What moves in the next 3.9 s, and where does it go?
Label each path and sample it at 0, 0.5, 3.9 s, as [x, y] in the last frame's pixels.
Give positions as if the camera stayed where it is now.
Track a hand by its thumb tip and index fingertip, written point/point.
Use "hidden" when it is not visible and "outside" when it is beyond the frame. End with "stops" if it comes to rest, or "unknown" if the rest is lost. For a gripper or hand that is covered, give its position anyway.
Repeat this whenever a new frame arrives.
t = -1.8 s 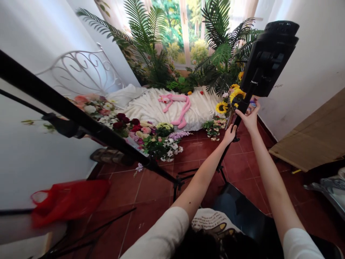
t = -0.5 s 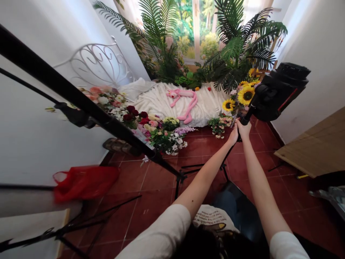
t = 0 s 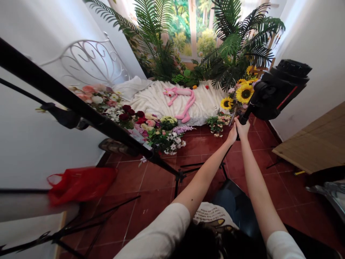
right hand: [236, 117]/[239, 117] [240, 135]/[245, 131] [240, 134]/[246, 137]

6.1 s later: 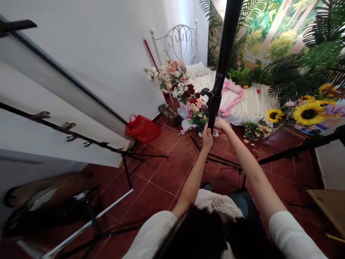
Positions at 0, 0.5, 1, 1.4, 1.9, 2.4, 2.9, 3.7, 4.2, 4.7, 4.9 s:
light stand with round reflector dish: [215, 101] [214, 100] [214, 100] [214, 102] [214, 101] [214, 102] [214, 99] [213, 115] stops

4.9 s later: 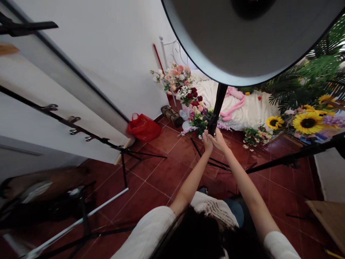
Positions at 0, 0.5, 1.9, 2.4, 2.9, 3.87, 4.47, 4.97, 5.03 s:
left hand: [206, 131]/[210, 132] [204, 132]/[209, 132] [205, 132]/[209, 133] [205, 132]/[210, 133] [205, 132]/[210, 132] [205, 132]/[209, 132] [206, 141]/[205, 135] [247, 160]/[247, 159] [261, 157]/[261, 157]
right hand: [208, 134]/[209, 129] [216, 133]/[213, 130] [212, 126]/[214, 129] [208, 125]/[209, 129] [207, 124]/[210, 130] unknown

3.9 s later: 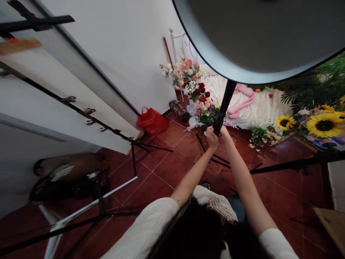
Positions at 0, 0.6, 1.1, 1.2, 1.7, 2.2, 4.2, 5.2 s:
black studio light with red stripe on stand: [326, 157] [326, 157] [326, 157] [326, 157] [331, 156] [331, 155] [322, 157] [344, 148]
light stand with round reflector dish: [220, 119] [221, 121] [228, 122] stops
left hand: [210, 130]/[215, 130] [210, 139]/[210, 133] [252, 160]/[253, 160] [267, 160]/[268, 159] [312, 160]/[307, 163] [309, 160]/[306, 161] [306, 164]/[305, 159] [333, 157]/[321, 146]

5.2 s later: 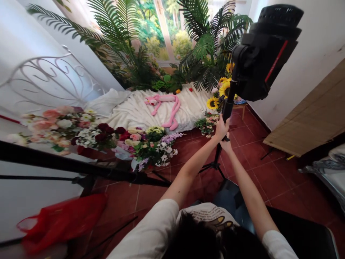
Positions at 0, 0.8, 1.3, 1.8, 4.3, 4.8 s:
black studio light with red stripe on stand: [227, 109] [228, 101] [228, 101] [228, 101] [227, 111] [227, 111]
light stand with round reflector dish: [105, 173] [105, 173] [105, 173] [105, 173] [105, 173] [75, 187]
right hand: [218, 137]/[223, 134] [223, 140]/[227, 139] [228, 133]/[226, 142] [229, 134]/[227, 144] [222, 139]/[215, 141] [171, 158]/[171, 160]

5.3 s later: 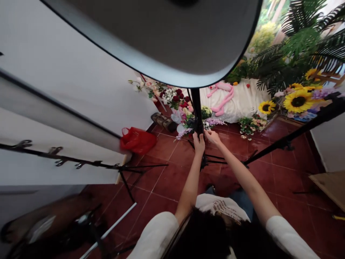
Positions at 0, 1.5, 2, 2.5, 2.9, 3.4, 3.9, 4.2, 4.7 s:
light stand with round reflector dish: [198, 121] [197, 122] [197, 122] [196, 121] [196, 121] [192, 120] [195, 118] [194, 106] [193, 100]

